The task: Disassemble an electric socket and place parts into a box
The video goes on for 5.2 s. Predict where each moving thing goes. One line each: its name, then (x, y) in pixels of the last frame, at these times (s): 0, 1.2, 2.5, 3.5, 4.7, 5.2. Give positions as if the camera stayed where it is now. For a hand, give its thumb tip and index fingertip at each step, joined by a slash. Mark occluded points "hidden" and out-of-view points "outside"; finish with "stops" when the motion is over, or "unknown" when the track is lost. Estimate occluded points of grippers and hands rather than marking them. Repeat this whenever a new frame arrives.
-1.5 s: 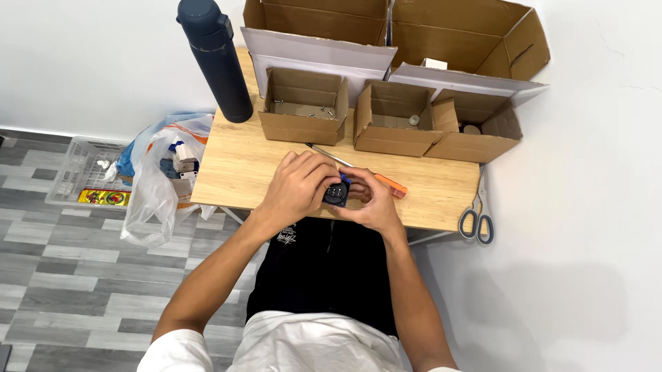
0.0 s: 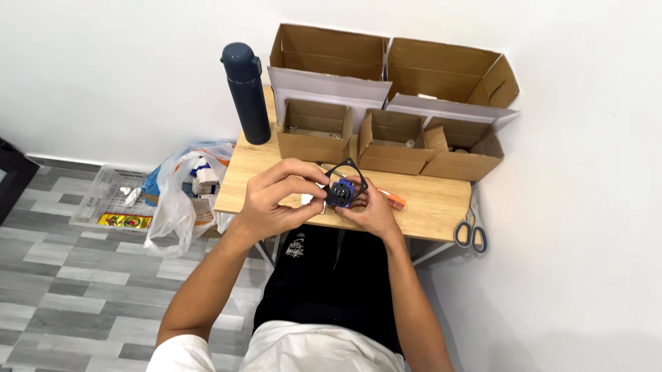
blue socket with flip lid: (341, 193) (338, 191) (341, 188) (369, 45) (376, 42) (381, 44)
black square gasket: (344, 179) (401, 71) hidden hidden hidden hidden
left hand: (327, 186)/(326, 194) (383, 75)/(385, 76) (410, 60)/(402, 55) (372, 63)/(368, 10) (380, 65)/(379, 11) (373, 64)/(380, 17)
right hand: (336, 214)/(346, 179) (336, 208)/(341, 178) (342, 203)/(344, 173) (368, 74)/(378, 24) (376, 69)/(393, 35) (376, 70)/(400, 40)

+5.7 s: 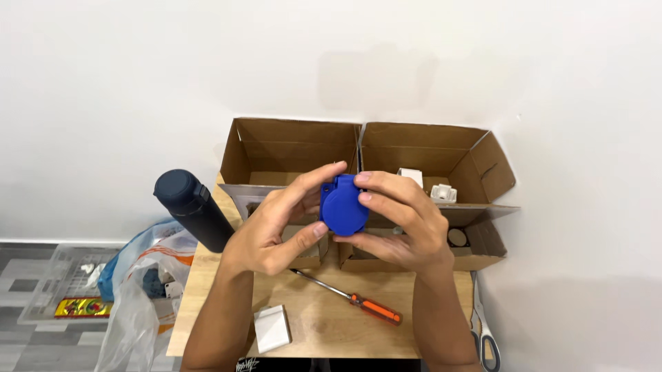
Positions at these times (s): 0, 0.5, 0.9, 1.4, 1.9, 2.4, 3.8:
left hand: (325, 225)/(339, 166) (337, 242)/(341, 163) stops
right hand: (335, 236)/(363, 199) (337, 231)/(360, 188) (336, 227)/(357, 189) stops

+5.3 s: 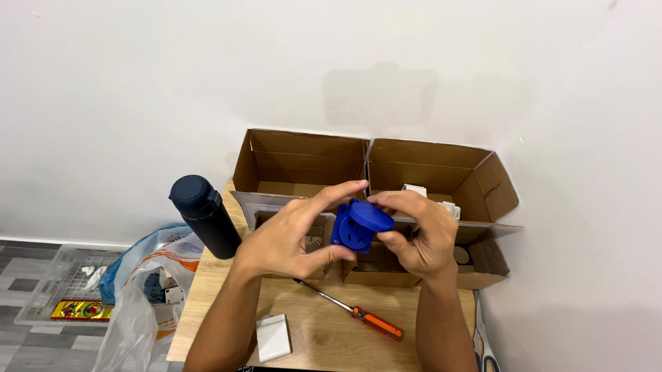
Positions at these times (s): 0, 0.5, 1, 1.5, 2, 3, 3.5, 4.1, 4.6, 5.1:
blue socket with flip lid: (357, 226) (374, 233) (372, 233) (366, 225) (347, 210) (346, 212) (346, 209) (342, 201) (337, 188) (338, 192)
left hand: (355, 258)/(364, 181) (367, 272)/(385, 203) (368, 267)/(386, 202) (362, 260)/(376, 195) (342, 249)/(345, 178) (342, 244)/(350, 183) (343, 239)/(355, 184) (339, 223)/(331, 193) (336, 215)/(314, 173) (337, 216)/(323, 164)
right hand: (378, 235)/(378, 201) (420, 202)/(404, 190) (415, 200)/(408, 182) (403, 206)/(406, 185) (360, 237)/(372, 199) (345, 241)/(364, 200) (346, 234)/(359, 197) (350, 225)/(350, 203) (359, 217)/(351, 223) (356, 216)/(356, 210)

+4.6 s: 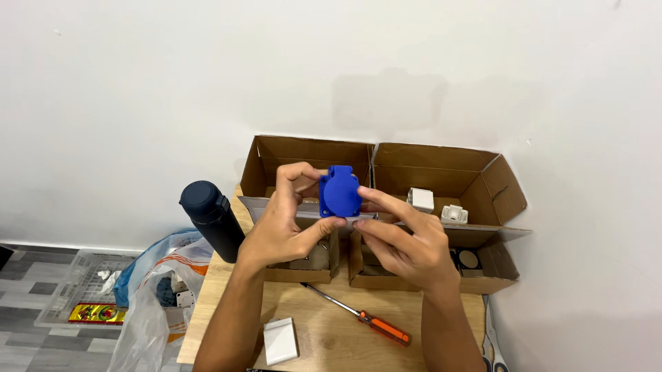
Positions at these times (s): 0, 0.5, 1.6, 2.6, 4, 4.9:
blue socket with flip lid: (339, 193) (340, 196) (340, 198) (330, 188) (318, 183) hidden
white plastic socket housing: (280, 340) (280, 340) (280, 340) (280, 340) (299, 301) (365, 225)
left hand: (339, 220)/(317, 179) (341, 221)/(326, 170) (339, 223)/(329, 165) (333, 213)/(320, 156) (318, 187)/(315, 163) (363, 267)/(357, 192)
right hand: (361, 221)/(353, 227) (359, 220)/(358, 214) (358, 219)/(359, 213) (346, 242)/(347, 228) (304, 331)/(285, 298) (347, 253)/(380, 194)

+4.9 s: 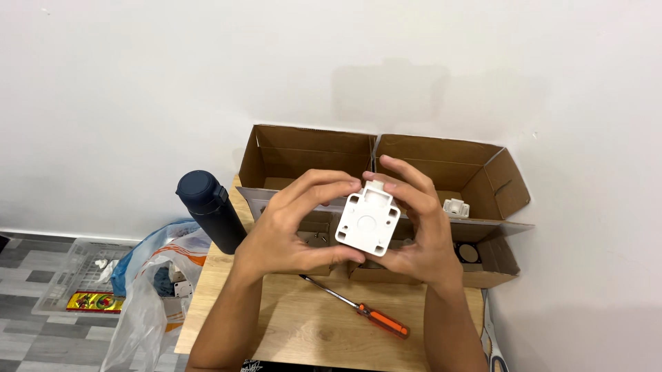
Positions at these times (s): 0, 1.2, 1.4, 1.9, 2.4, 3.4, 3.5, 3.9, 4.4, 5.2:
white plastic socket housing: (368, 219) (363, 217) (363, 218) (363, 221) (362, 222) (359, 230) (359, 228) (360, 221) (370, 230) (372, 231)
left hand: (365, 261)/(360, 185) (359, 260)/(343, 177) (361, 259)/(346, 173) (366, 271)/(356, 181) (364, 261)/(356, 184) (351, 247)/(357, 206) (350, 247)/(353, 199) (347, 273)/(343, 179) (359, 282)/(356, 194) (361, 285)/(357, 194)
right hand: (348, 247)/(384, 187) (348, 233)/(385, 195) (347, 234)/(384, 198) (344, 243)/(385, 198) (345, 258)/(385, 193) (358, 260)/(369, 188) (362, 261)/(366, 187) (375, 246)/(366, 198) (402, 238)/(379, 217) (404, 238)/(384, 225)

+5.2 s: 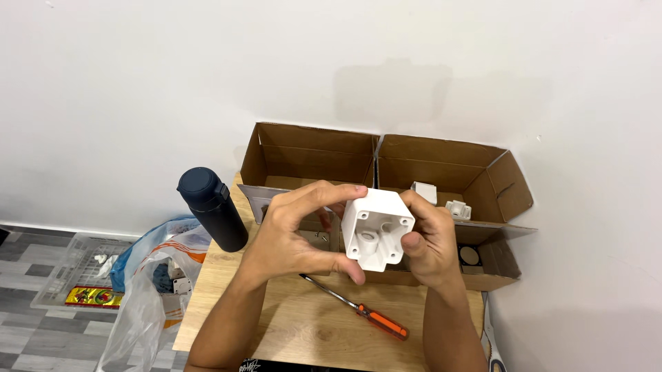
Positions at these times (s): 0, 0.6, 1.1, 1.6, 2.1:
white plastic socket housing: (376, 228) (377, 227) (377, 218) (439, 179) (417, 206)
left hand: (364, 282)/(362, 191) (368, 281)/(364, 189) (371, 266)/(366, 182) (370, 228)/(366, 189) (385, 270)/(384, 239)
right hand: (407, 237)/(387, 224) (407, 235)/(385, 221) (399, 222)/(383, 210) (432, 178)/(455, 184) (415, 197)/(424, 195)

